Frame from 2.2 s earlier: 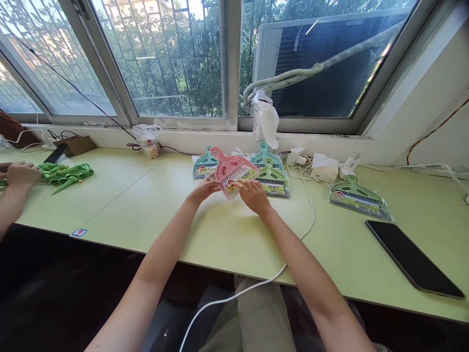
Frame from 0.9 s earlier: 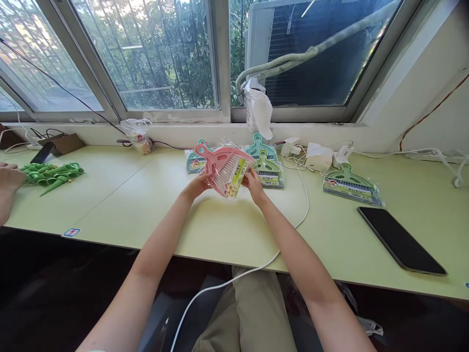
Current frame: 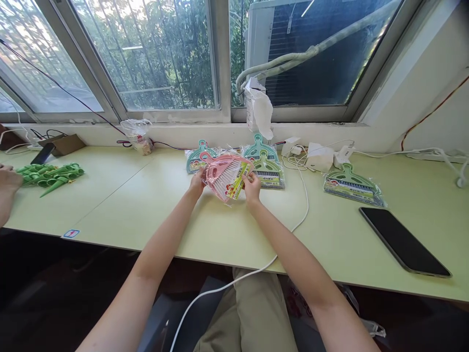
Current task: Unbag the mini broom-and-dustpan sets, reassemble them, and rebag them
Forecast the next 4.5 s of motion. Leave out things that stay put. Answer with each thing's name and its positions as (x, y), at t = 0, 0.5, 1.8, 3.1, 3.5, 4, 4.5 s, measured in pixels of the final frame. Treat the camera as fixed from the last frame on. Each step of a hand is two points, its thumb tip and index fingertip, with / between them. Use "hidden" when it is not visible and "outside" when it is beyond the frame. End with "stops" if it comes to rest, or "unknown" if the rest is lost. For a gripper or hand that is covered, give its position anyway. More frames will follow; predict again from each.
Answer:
pink mini dustpan: (224, 176) (222, 179) (227, 177) (236, 190) (235, 192) (231, 186) (226, 194)
pink mini broom with white bristles: (225, 176) (224, 178) (227, 177) (236, 190) (237, 190) (249, 183) (268, 215)
clear plastic bag: (220, 171) (201, 153) (167, 178) stops
yellow-green label card: (238, 181) (237, 181) (309, 169) (349, 206) stops
left hand: (202, 165)/(208, 167) (175, 163)/(185, 163) (215, 169)/(217, 172) (229, 174)/(233, 173) (231, 174)/(236, 175) (221, 171)/(226, 174) unknown
right hand: (242, 174)/(243, 175) (243, 175)/(242, 173) (318, 178)/(305, 171) (235, 178)/(239, 177) (237, 180)/(241, 182) (248, 171)/(248, 174) (258, 199)/(264, 198)

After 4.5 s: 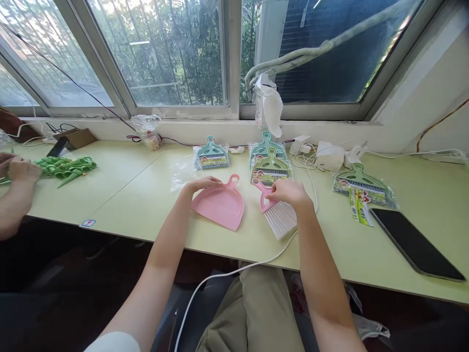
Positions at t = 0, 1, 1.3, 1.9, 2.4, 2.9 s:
pink mini dustpan: (233, 190) (221, 205) (219, 199) stops
pink mini broom with white bristles: (276, 211) (260, 208) (261, 208) (262, 209) (262, 209) (258, 211)
right hand: (266, 195)/(272, 194) (258, 185)/(265, 188) (256, 196)/(261, 194) (272, 166)/(271, 170) (269, 168)/(270, 173) (250, 197)/(258, 194)

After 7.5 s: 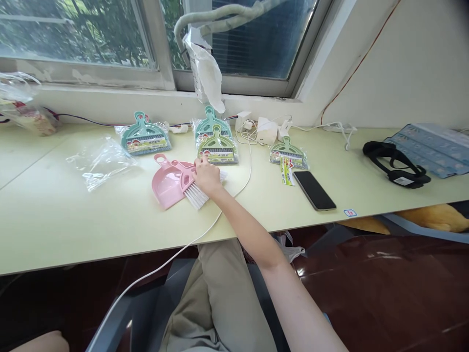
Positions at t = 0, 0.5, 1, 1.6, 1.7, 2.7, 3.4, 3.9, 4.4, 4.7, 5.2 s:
pink mini dustpan: (171, 184) (171, 184) (171, 184) (195, 188) (195, 187) (206, 187) (206, 184) (205, 185) (193, 166) (194, 161) (190, 156)
pink mini broom with white bristles: (194, 186) (198, 186) (199, 185) (201, 185) (200, 186) (206, 186) (206, 183) (206, 184) (195, 164) (195, 160) (191, 155)
right hand: (194, 170)/(197, 166) (195, 172)/(195, 166) (190, 183)/(193, 176) (190, 175)/(195, 173) (191, 174)/(196, 172) (195, 176)/(198, 178) (195, 180)/(195, 179) (196, 181)/(196, 180) (197, 154)/(200, 156) (219, 143)/(215, 144) (282, 167)/(289, 167)

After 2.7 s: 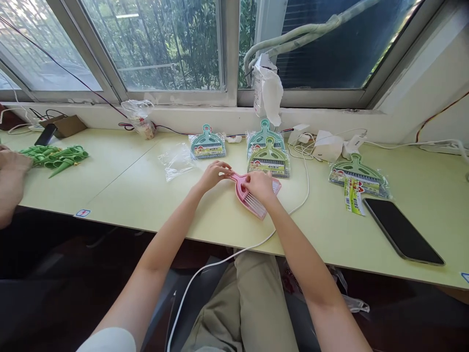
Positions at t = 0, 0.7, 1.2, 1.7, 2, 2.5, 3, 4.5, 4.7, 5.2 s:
pink mini dustpan: (254, 194) (254, 191) (254, 191) (247, 171) (249, 167) (244, 163) (246, 167) (244, 158) (244, 158) (249, 157)
pink mini broom with white bristles: (254, 193) (254, 190) (254, 191) (248, 170) (248, 167) (244, 162) (247, 166) (244, 158) (244, 157) (249, 157)
yellow-green label card: (354, 196) (354, 196) (354, 196) (354, 196) (354, 196) (355, 192) hidden (254, 163) (253, 162) (259, 163)
left hand: (233, 177)/(235, 174) (230, 173)/(231, 177) (231, 175)/(232, 179) (247, 164)/(242, 148) (246, 166)/(245, 161) (237, 163)/(237, 158) (241, 166)/(241, 160) (243, 173)/(241, 156) (241, 169)/(241, 156) (198, 163)/(195, 154)
right hand: (245, 182)/(247, 184) (244, 185)/(244, 184) (244, 186)/(245, 185) (252, 161)/(253, 163) (275, 153)/(270, 153) (347, 188)/(358, 189) unknown

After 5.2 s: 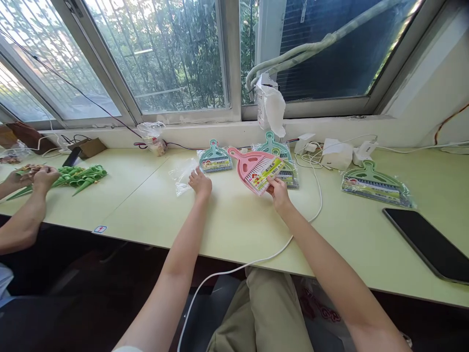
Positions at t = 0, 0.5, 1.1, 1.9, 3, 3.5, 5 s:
pink mini dustpan: (256, 170) (248, 177) (249, 181) (254, 174) (258, 168) stops
pink mini broom with white bristles: (256, 169) (248, 176) (249, 180) (254, 173) (258, 167) stops
clear plastic bag: (186, 177) (208, 175) (210, 172) (229, 155) (215, 150) (211, 150) (230, 142)
yellow-green label card: (266, 175) (259, 179) (259, 181) (265, 176) (268, 171) (265, 171) (266, 173)
left hand: (206, 176)/(203, 168) (222, 182)/(224, 183) (214, 181)/(221, 181) (229, 176)/(236, 166) (216, 169)/(210, 153) (216, 174)/(212, 154) (227, 178)/(232, 158)
right hand: (266, 175)/(266, 177) (260, 179)/(259, 179) (259, 182)/(258, 183) (264, 177)/(263, 177) stops

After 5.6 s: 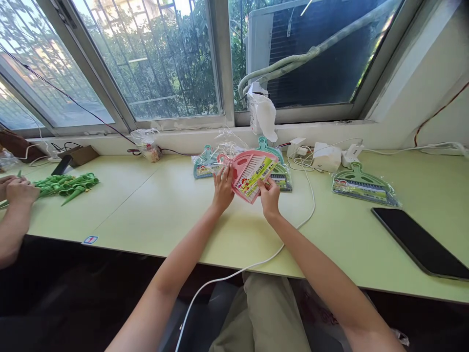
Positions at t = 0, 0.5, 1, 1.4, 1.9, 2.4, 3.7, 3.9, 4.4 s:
clear plastic bag: (229, 153) (219, 155) (225, 154) (232, 166) (234, 162) (237, 164) (241, 162) (241, 161) (244, 167)
yellow-green label card: (259, 178) (264, 176) (257, 177) (260, 177) (256, 176) (257, 176) (261, 182) (259, 181) (252, 188)
left hand: (230, 184)/(232, 165) (208, 172)/(194, 166) (226, 173)/(226, 166) (239, 181)/(244, 180) (224, 173)/(225, 166) (238, 182)/(226, 164) (246, 190)/(238, 168) (245, 191)/(238, 169) (239, 196)/(238, 180)
right hand: (259, 178)/(258, 178) (264, 175)/(264, 176) (257, 178)/(257, 178) (260, 177)/(260, 177) (256, 178)/(257, 178) (257, 178)/(258, 178) (265, 171)/(265, 167) (265, 171)/(261, 167) (259, 178)/(259, 170)

